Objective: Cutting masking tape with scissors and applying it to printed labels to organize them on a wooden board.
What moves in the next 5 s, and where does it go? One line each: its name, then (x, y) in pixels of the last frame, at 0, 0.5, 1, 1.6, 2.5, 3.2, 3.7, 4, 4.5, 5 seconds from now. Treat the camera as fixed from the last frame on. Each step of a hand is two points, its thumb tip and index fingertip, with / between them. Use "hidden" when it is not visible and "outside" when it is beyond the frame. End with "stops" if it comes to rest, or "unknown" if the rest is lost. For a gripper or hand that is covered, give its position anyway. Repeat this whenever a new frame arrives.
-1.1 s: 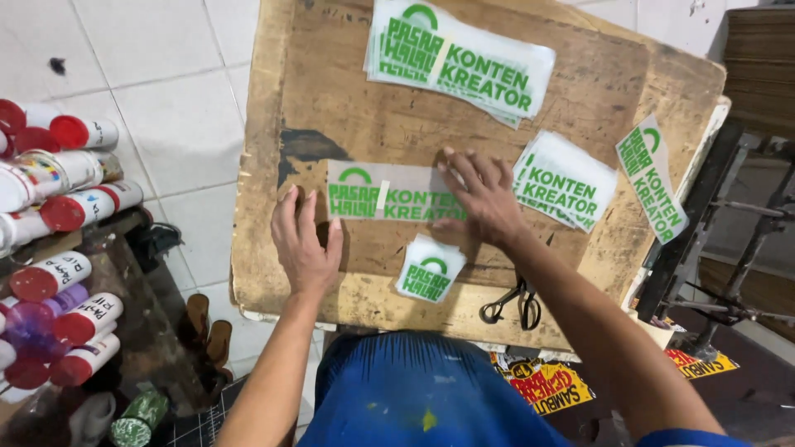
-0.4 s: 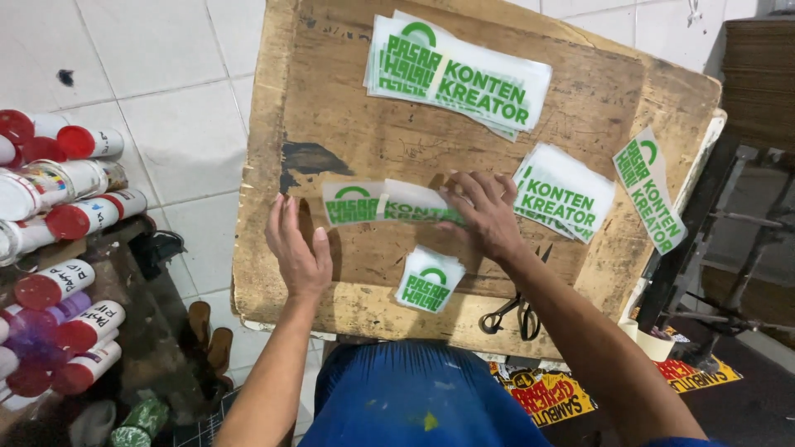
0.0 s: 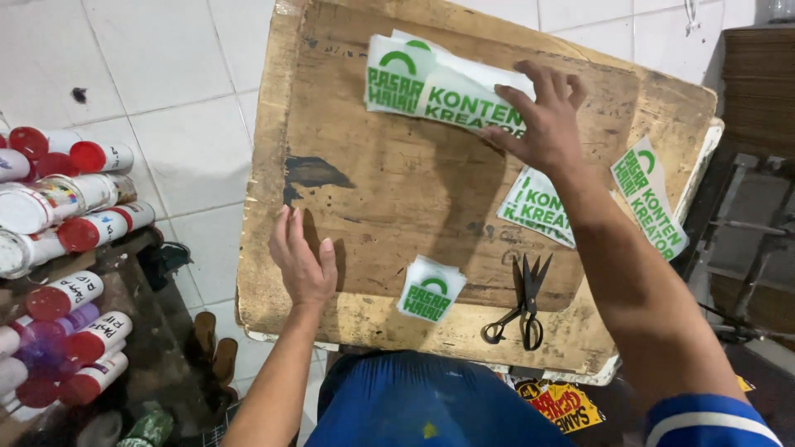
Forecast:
taped Pasar Halal Konten Kreator label: (450, 93) (473, 118) stops
small Pasar Halal logo label: (430, 292) (430, 292) (436, 299) (407, 231) (404, 217) (405, 217) (397, 213) (378, 210) (369, 212) (368, 209)
Konten Kreator text label: (542, 202) (542, 202) (542, 202) (542, 202) (558, 201) (558, 203) (562, 240) (465, 234) (443, 213) (447, 216)
left hand: (325, 241)/(300, 210) (348, 245)/(330, 217) (428, 296)/(427, 280) (392, 235)/(384, 210) (390, 217)/(383, 195) (392, 217)/(385, 194) (384, 212)/(375, 188) (364, 208)/(355, 187) (354, 215)/(337, 193) (386, 260)/(389, 228)
right hand: (482, 131)/(497, 90) (526, 135)/(546, 109) (563, 273)/(576, 258) (550, 207)/(568, 182) (560, 209)/(581, 188) (564, 211)/(593, 196) (564, 229)/(560, 217) (472, 216)/(468, 208) (462, 201)/(469, 178) (416, 267)/(424, 228)

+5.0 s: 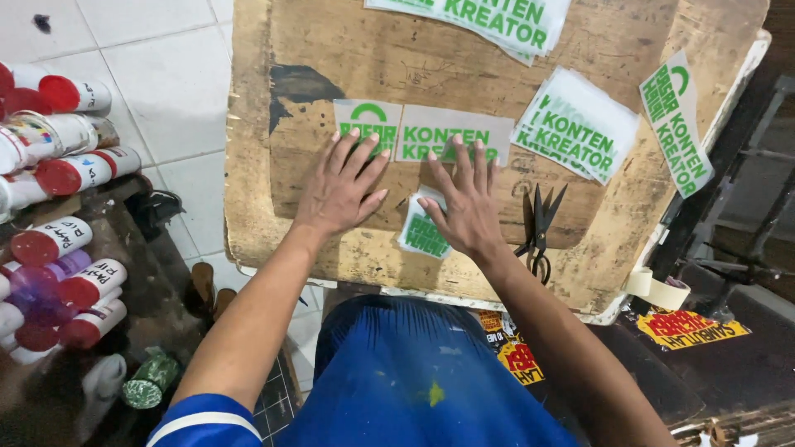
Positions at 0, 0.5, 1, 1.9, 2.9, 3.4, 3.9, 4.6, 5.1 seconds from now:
black scissors: (538, 238) (538, 238) (538, 238) (538, 238) (538, 238) (538, 238) (538, 238) (546, 241) (659, 309)
left hand: (387, 190)/(390, 153) (387, 191)/(391, 153) (388, 192)/(392, 153) (387, 191)/(391, 153) (390, 194)/(397, 158) (389, 195)/(395, 162) (398, 176)/(383, 148) (526, 275)/(513, 262) (645, 342)/(632, 329)
right hand: (419, 197)/(429, 154) (417, 201)/(429, 155) (417, 200)/(428, 155) (416, 201)/(429, 154) (417, 201)/(429, 154) (417, 199)/(428, 157) (488, 237)/(497, 212) (547, 305)/(547, 285) (615, 335)/(611, 311)

